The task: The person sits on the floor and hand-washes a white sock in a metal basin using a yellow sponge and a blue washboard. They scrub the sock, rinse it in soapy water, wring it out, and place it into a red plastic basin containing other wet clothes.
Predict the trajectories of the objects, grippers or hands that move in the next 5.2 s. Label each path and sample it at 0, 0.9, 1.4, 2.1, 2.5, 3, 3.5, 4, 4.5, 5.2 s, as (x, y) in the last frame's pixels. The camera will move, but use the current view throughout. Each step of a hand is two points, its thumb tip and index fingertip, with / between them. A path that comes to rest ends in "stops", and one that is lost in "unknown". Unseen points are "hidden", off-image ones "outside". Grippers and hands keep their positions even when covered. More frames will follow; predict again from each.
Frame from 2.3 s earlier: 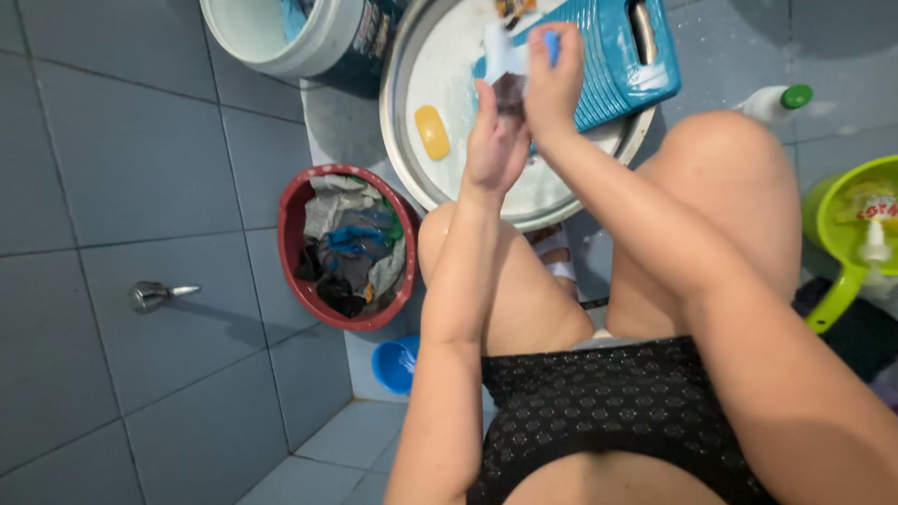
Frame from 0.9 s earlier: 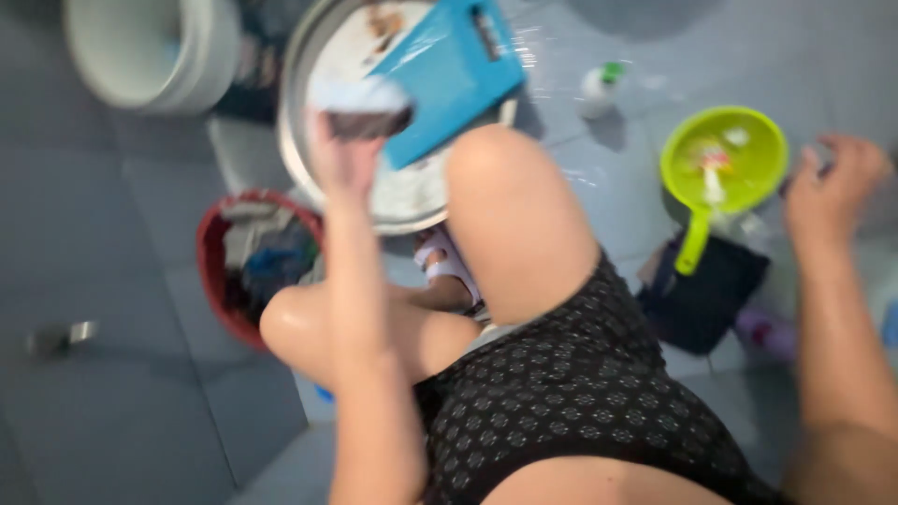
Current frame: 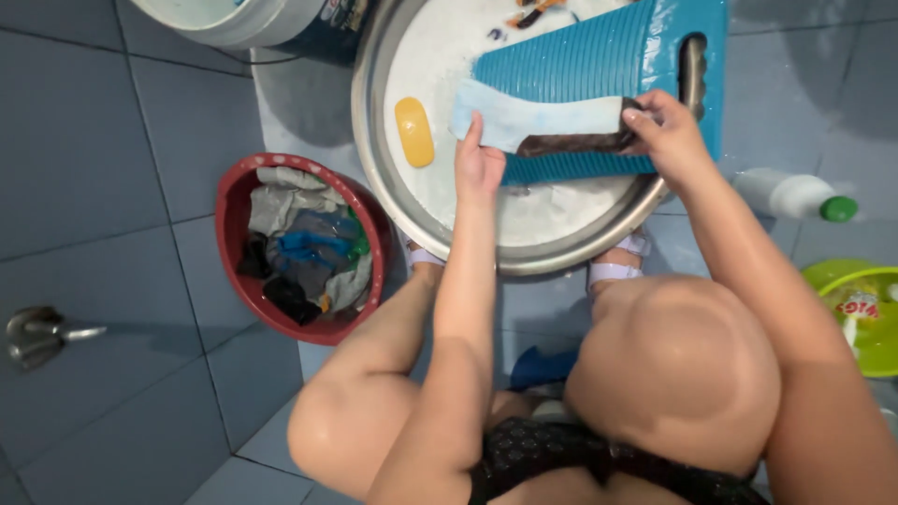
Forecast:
white sock with dark sole: (554, 123) (545, 127) (575, 128) (553, 129) (570, 137) (579, 127) (593, 134) (605, 123) (598, 131) (595, 115)
yellow scrub brush: (414, 132) (579, 128) (547, 116) (604, 147) (520, 115) (507, 122) (547, 138) (592, 141) (559, 128) (523, 96)
left hand: (477, 118)/(480, 99) (588, 169)/(586, 124) (574, 149)/(561, 115) (594, 160)/(582, 128) (538, 140)/(520, 107) (519, 148)/(505, 110) (565, 165)/(548, 134) (596, 183)/(592, 145) (573, 155)/(550, 119) (541, 116)/(523, 99)
right hand: (626, 112)/(627, 110) (619, 183)/(617, 151) (618, 186)/(610, 159) (616, 187)/(613, 162) (616, 188)/(613, 165) (613, 175)/(607, 143) (594, 204)/(585, 167) (592, 200)/(584, 159) (595, 210)/(586, 173) (590, 200)/(580, 154)

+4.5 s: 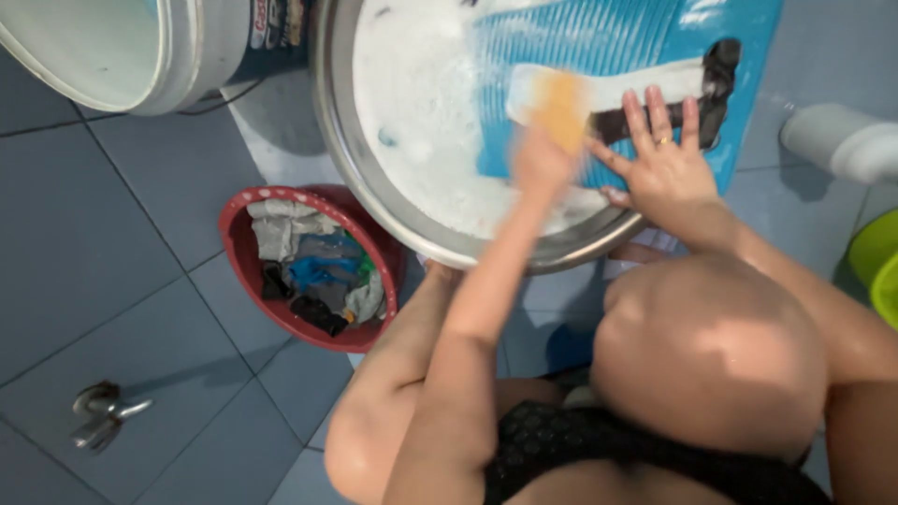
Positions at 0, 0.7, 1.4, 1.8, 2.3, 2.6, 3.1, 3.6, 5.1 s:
white sock with dark sole: (612, 95) (606, 78) (611, 82) (599, 97) (605, 89) (602, 116) (605, 118) (591, 103) (593, 117)
yellow scrub brush: (560, 109) (513, 69) (489, 67) (559, 165) (535, 142) (467, 116) (660, 177) (615, 129) (549, 76)
left hand: (582, 130)/(550, 89) (541, 82)/(516, 63) (513, 84)/(482, 37) (563, 191)/(553, 134) (543, 164)/(531, 109) (484, 136)/(454, 89) (677, 203)/(673, 149) (627, 142)/(608, 122) (570, 81)/(545, 39)
right hand: (614, 193)/(601, 151) (607, 183)/(590, 132) (621, 172)/(607, 123) (711, 117)/(689, 92) (660, 76)/(656, 70) (682, 96)/(690, 90) (675, 156)/(687, 120) (667, 152)/(688, 122) (607, 165)/(588, 130)

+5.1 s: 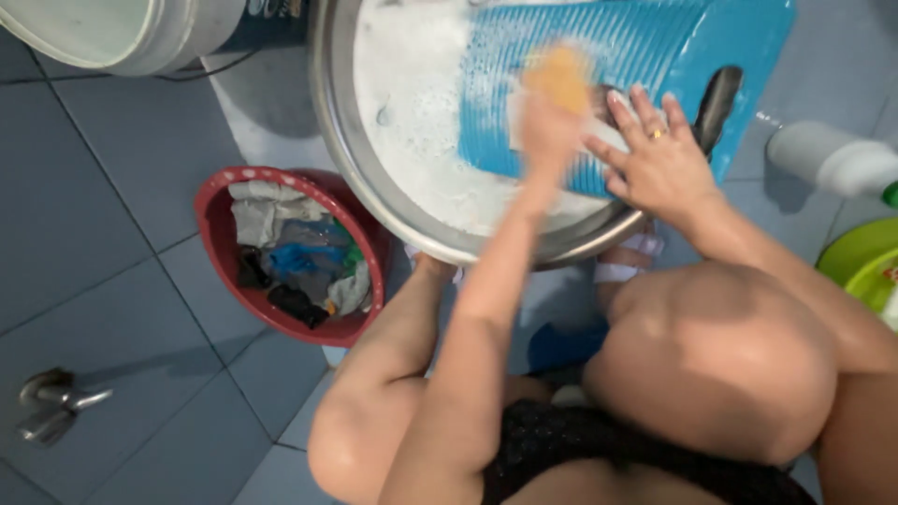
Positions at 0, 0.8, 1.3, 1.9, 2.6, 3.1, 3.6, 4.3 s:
white sock with dark sole: (595, 123) (564, 116) (552, 135) (564, 147) (565, 184) (549, 169) (541, 163) (557, 147)
yellow scrub brush: (558, 79) (497, 78) (457, 97) (399, 126) stops
left hand: (573, 87)/(550, 43) (538, 90)/(509, 52) (501, 97)/(478, 66) (590, 134)/(588, 131) (522, 110)/(522, 124) (542, 105)/(540, 119) (509, 86)/(497, 80) (565, 107)/(555, 109)
right hand: (607, 172)/(589, 136) (604, 182)/(580, 141) (586, 144)/(605, 97) (567, 109)/(562, 134) (536, 132)/(527, 132) (538, 130)/(539, 159) (531, 148)/(529, 153) (551, 107)/(537, 119)

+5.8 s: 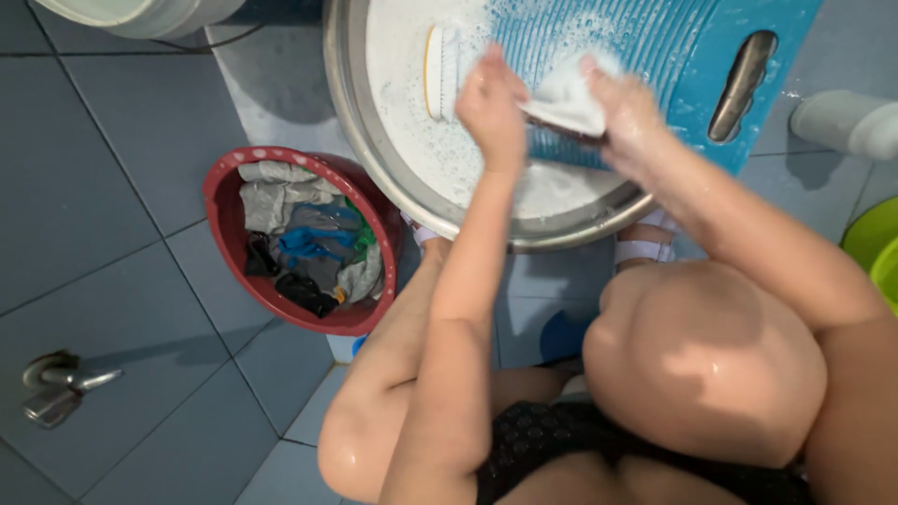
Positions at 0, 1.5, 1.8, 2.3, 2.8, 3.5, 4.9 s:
white sock with dark sole: (567, 108) (558, 99) (588, 104) (574, 108) (594, 107) (598, 110) (587, 126)
left hand: (492, 57)/(509, 86) (524, 96)/(527, 81) (548, 122)/(544, 100) (545, 110)/(528, 93) (567, 127)/(544, 95) (576, 129)/(547, 98) (539, 92)/(558, 87)
right hand: (592, 68)/(573, 81) (602, 111)/(609, 98) (634, 79)/(624, 76) (589, 114)/(608, 95) (598, 85)/(626, 82) (622, 78)/(630, 82) (615, 132)/(578, 115)

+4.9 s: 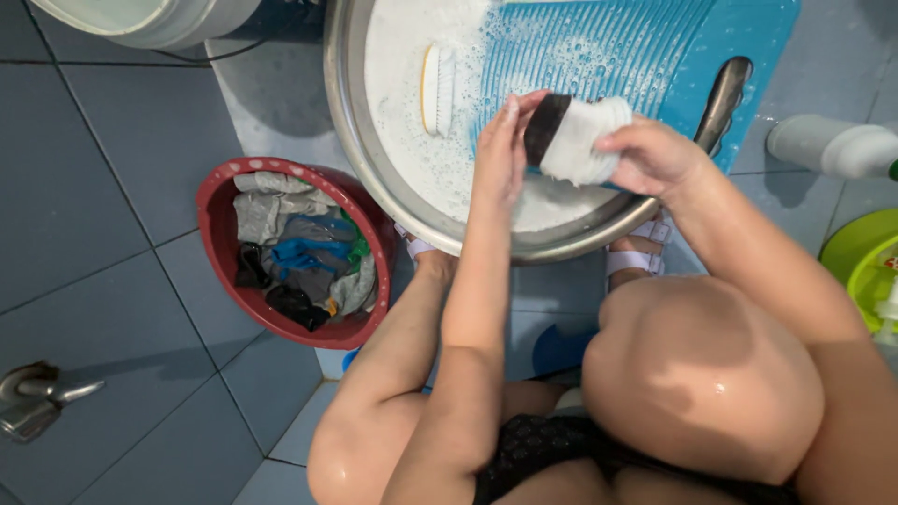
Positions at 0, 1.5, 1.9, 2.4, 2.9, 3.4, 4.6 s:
white sock with dark sole: (575, 137) (578, 114) (557, 116) (569, 100) (589, 106) (602, 145) (583, 150)
yellow scrub brush: (435, 90) (511, 89) (602, 140) (476, 73) (554, 144) (579, 134) (522, 145)
left hand: (529, 107)/(547, 103) (525, 110)/(516, 66) (519, 101)/(496, 93) (494, 101)/(470, 66) (551, 174)/(553, 122) (551, 137)/(514, 102) (522, 138)/(499, 114)
right hand: (602, 142)/(567, 128) (604, 180)/(593, 142) (611, 183)/(609, 156) (617, 168)/(605, 136) (628, 97)/(640, 94) (630, 184)/(621, 150) (642, 205)/(626, 180)

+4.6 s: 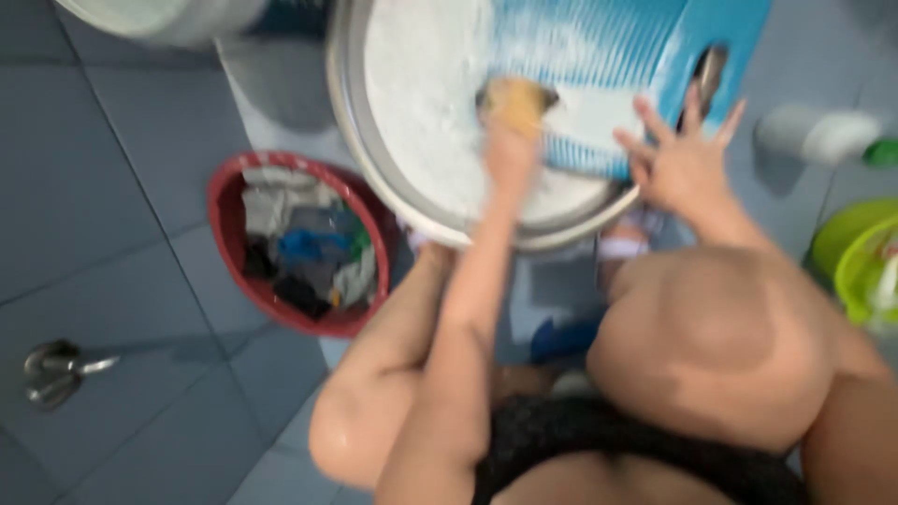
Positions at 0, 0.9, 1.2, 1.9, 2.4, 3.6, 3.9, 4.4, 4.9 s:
white sock with dark sole: (578, 112) (509, 152) (512, 172) (528, 152) (525, 146) (489, 119) (516, 114) hidden hidden
yellow scrub brush: (515, 105) (386, 77) stops
left hand: (518, 102)/(495, 78) (466, 133)/(461, 135) (466, 143)/(461, 143) (514, 117)/(515, 117) (560, 143)/(564, 136) (503, 105)/(489, 99) (528, 102)/(523, 90) (514, 115)/(540, 149) outside
right hand: (636, 167)/(620, 141) (542, 167)/(547, 145) (529, 177)/(536, 165) (516, 127)/(506, 135) (515, 134)/(504, 148) (504, 158)/(487, 137) (510, 144)/(503, 127) (544, 172)/(537, 153) (585, 178)/(574, 162)

